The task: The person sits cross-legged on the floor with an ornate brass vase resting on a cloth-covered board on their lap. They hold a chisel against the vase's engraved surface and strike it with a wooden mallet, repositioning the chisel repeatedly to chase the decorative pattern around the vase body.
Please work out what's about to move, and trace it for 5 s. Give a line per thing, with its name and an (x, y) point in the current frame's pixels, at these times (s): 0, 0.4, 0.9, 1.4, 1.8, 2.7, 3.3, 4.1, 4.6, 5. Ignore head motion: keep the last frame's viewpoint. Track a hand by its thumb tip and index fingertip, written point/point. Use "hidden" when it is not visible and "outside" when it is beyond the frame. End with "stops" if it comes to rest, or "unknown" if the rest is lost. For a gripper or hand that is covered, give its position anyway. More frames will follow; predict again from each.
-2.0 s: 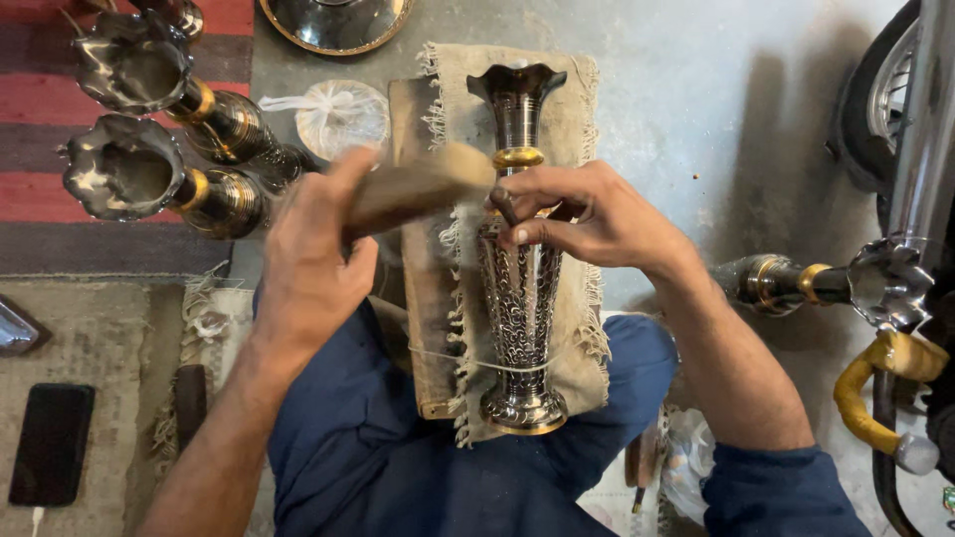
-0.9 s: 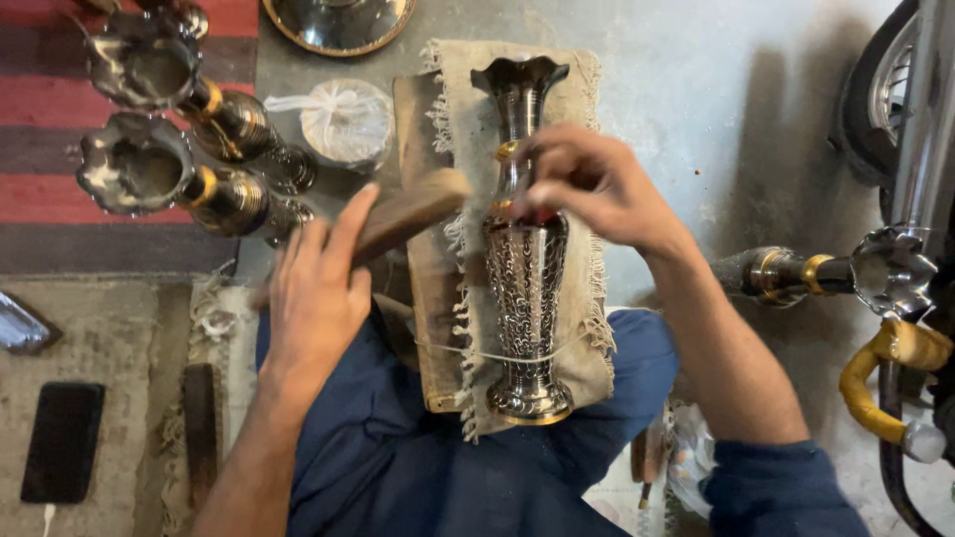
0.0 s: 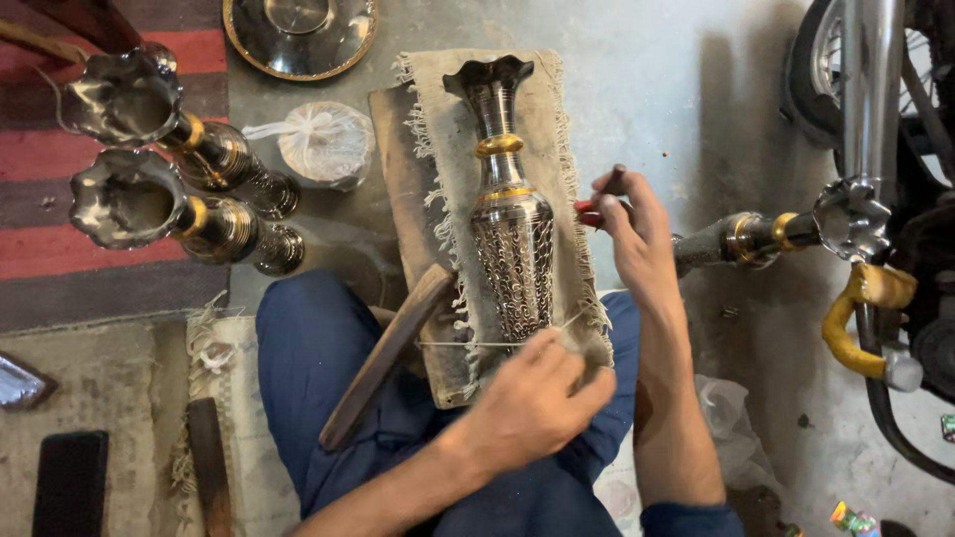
wooden mallet stick: (386, 357) (386, 357) (386, 357) (379, 336) (405, 191) (375, 116) (372, 124) (380, 120) (369, 112) (450, 97)
small metal chisel: (609, 191) (643, 228) (590, 195) (564, 203) (563, 199) (557, 197) (554, 198) (554, 195) stops
left hand: (585, 398)/(600, 377) (568, 401)/(578, 392) (574, 418)/(581, 392) (394, 362)/(379, 336) (379, 238)/(404, 152) (427, 123)/(493, 74) (417, 124)/(482, 76) (406, 114)/(489, 64) (402, 110)/(466, 72) (435, 105)/(519, 58)
right hand: (606, 198)/(598, 186) (635, 234)/(649, 211) (583, 200)/(598, 172) (550, 210)/(574, 181) (547, 206)/(575, 179) (539, 205)/(568, 176) (542, 206)/(568, 177) (542, 208)/(566, 173) (545, 202)/(573, 167) (541, 203)/(561, 175)

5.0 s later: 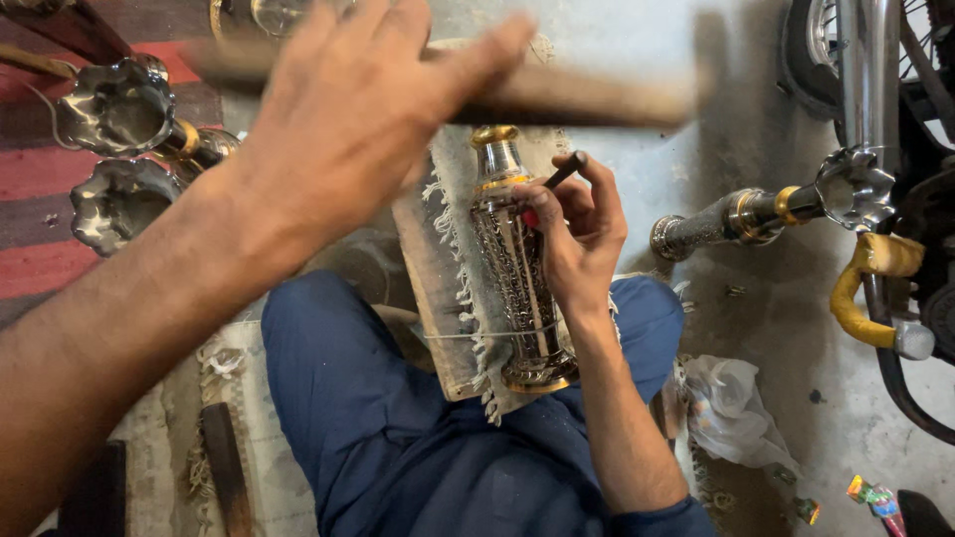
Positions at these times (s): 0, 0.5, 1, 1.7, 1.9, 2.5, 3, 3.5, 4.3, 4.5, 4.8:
wooden mallet stick: (440, 85) (402, 179) (362, 164) (358, 143) (358, 144) (363, 146) (370, 129) (432, 109) (378, 164) (383, 232) (385, 274)
small metal chisel: (557, 178) (558, 193) (566, 193) (561, 195) (559, 194) (556, 194) (557, 191) (552, 192) (614, 167) (581, 177) (530, 182)
left hand: (426, 95)/(507, 41) (378, 236)/(397, 149) (351, 187)/(412, 101) (391, 142)/(451, 83) (390, 142)/(446, 88) (391, 131)/(438, 91) (385, 134)/(452, 66) (392, 163)/(432, 57) (359, 203)/(388, 111) (416, 271)/(392, 210) (439, 300)/(410, 252)
right hand: (539, 190)/(558, 160) (548, 205)/(570, 164) (554, 202)/(580, 169) (549, 200)/(577, 167) (547, 203)/(576, 169) (545, 203)/(570, 164) (543, 205)/(565, 165) (540, 205)/(559, 166) (598, 174)/(616, 144) (569, 190)/(584, 155) (529, 203)/(525, 159)

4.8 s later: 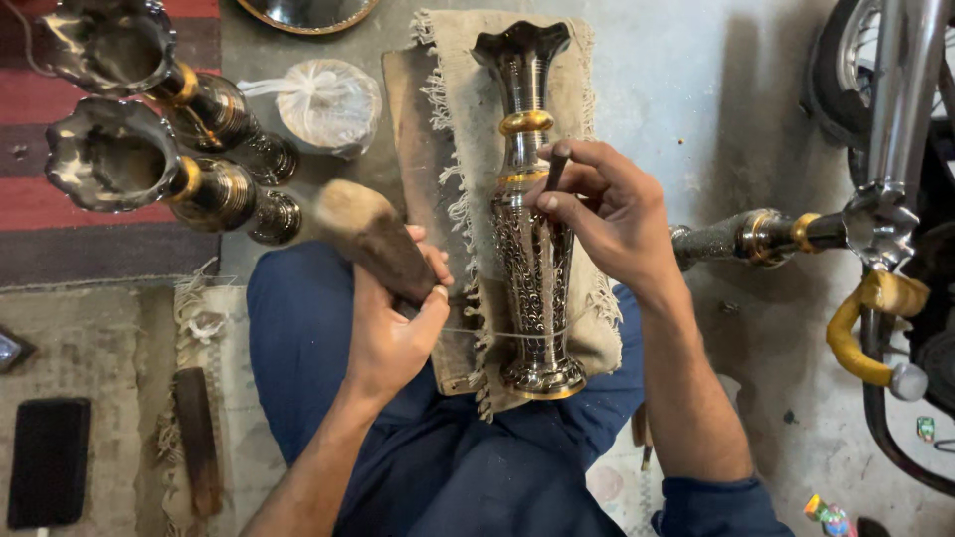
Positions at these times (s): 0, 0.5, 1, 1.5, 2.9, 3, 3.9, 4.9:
wooden mallet stick: (388, 257) (400, 205) (406, 160) (402, 155) (389, 137) (382, 159) (366, 198) (389, 203)
small metal chisel: (552, 178) (543, 170) (543, 165) (541, 166) (532, 172) (532, 173) (548, 170) (516, 176)
left hand: (442, 289)/(417, 236) (390, 255)/(384, 183) (393, 200)/(411, 87) (376, 202)/(410, 103) (366, 184)/(397, 87) (373, 186)/(403, 86) (384, 252)/(369, 183) (382, 245)/(382, 153)
right hand: (547, 200)/(550, 153) (542, 194)/(544, 142) (540, 189)/(547, 141) (540, 191)/(546, 140) (539, 194)/(531, 144) (539, 193)/(535, 141) (549, 184)/(550, 143) (523, 202)/(519, 149)

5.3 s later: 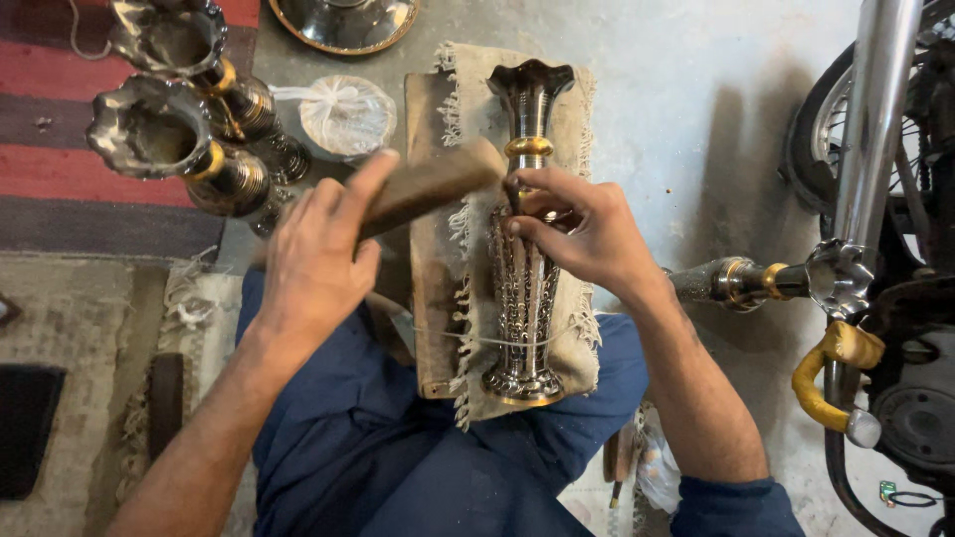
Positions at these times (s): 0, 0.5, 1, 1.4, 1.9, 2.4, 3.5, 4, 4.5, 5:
wooden mallet stick: (385, 206) (377, 183) (390, 203) (375, 187) (385, 199) (368, 168) (366, 254) (361, 243) (376, 240) (382, 247)
small metal chisel: (515, 201) (511, 203) (509, 209) (507, 208) (510, 203) (503, 197) (491, 215) stops
left hand: (375, 242)/(388, 155) (377, 234)/(384, 148) (377, 227)/(388, 146) (377, 226)/(376, 140) (362, 233)/(393, 151) (361, 213)/(382, 128) (384, 297)/(367, 263) (383, 284)/(351, 222) (380, 278)/(356, 196) (373, 275)/(378, 198)
right hand: (516, 227)/(517, 177) (516, 227)/(513, 178) (513, 229)/(511, 182) (513, 232)/(505, 184) (515, 226)/(511, 181) (512, 219)/(509, 169) (503, 241)/(488, 196) stops

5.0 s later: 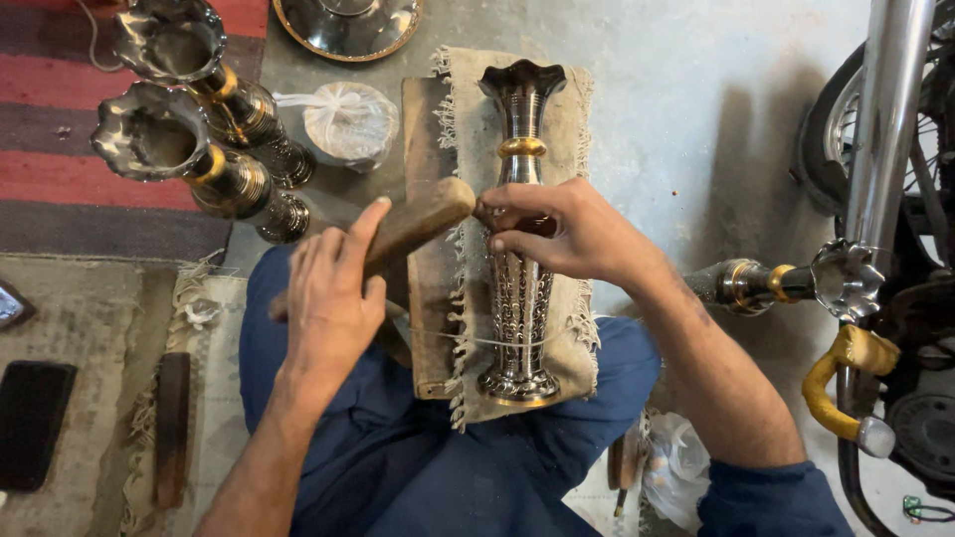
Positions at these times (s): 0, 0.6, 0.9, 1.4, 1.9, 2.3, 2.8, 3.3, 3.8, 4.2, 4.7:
wooden mallet stick: (379, 248) (363, 228) (380, 237) (377, 233) (348, 216) (371, 246) (384, 305) (373, 323) (373, 323) (369, 282) (368, 244)
small metal chisel: (486, 222) (485, 222) (488, 221) (495, 211) (478, 214) (486, 213) (638, 200) (609, 207) (511, 193) (480, 201) (481, 201)
left hand: (372, 276)/(375, 199) (375, 261)/(349, 192) (376, 266)/(377, 191) (383, 266)/(376, 185) (376, 263)/(364, 184) (372, 288)/(364, 216) (401, 316)/(394, 258) (560, 401)/(570, 386) (441, 313)/(440, 305) (385, 325)/(367, 293) (375, 293)/(345, 232)
right hand: (498, 244)/(480, 200) (499, 246)/(479, 202) (500, 246)/(478, 202) (502, 234)/(491, 188) (491, 237)/(474, 192) (505, 229)/(481, 189) (629, 211)/(644, 172) (606, 214)/(611, 177) (519, 220)/(503, 170) (497, 227)/(474, 189) (499, 226)/(472, 184)

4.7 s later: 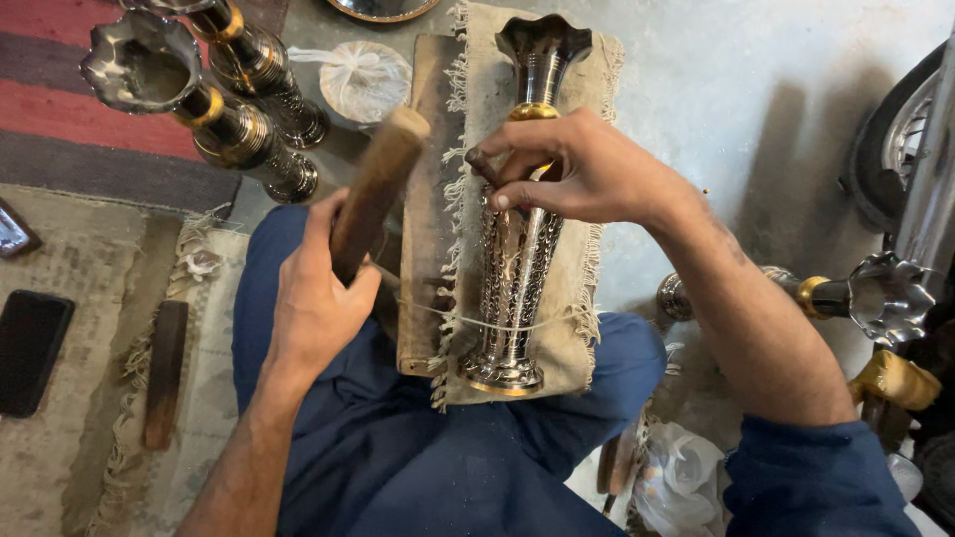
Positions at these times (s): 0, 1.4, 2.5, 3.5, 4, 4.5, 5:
wooden mallet stick: (366, 209) (383, 191) (373, 193) (358, 200) (360, 178) (372, 177) (378, 186)
small metal chisel: (486, 173) (484, 172) (491, 177) (509, 175) (507, 180) stops
left hand: (370, 261)/(343, 194) (369, 240)/(339, 156) (369, 233)/(358, 147) (346, 243)/(353, 155) (380, 245)/(360, 188) (365, 228)/(343, 129) (361, 221)/(358, 129)
right hand: (503, 202)/(479, 154) (501, 199)/(477, 159) (511, 204)/(483, 169) (517, 201)/(501, 161) (516, 209)/(507, 155) (513, 212)/(501, 157) (509, 209)/(498, 154)

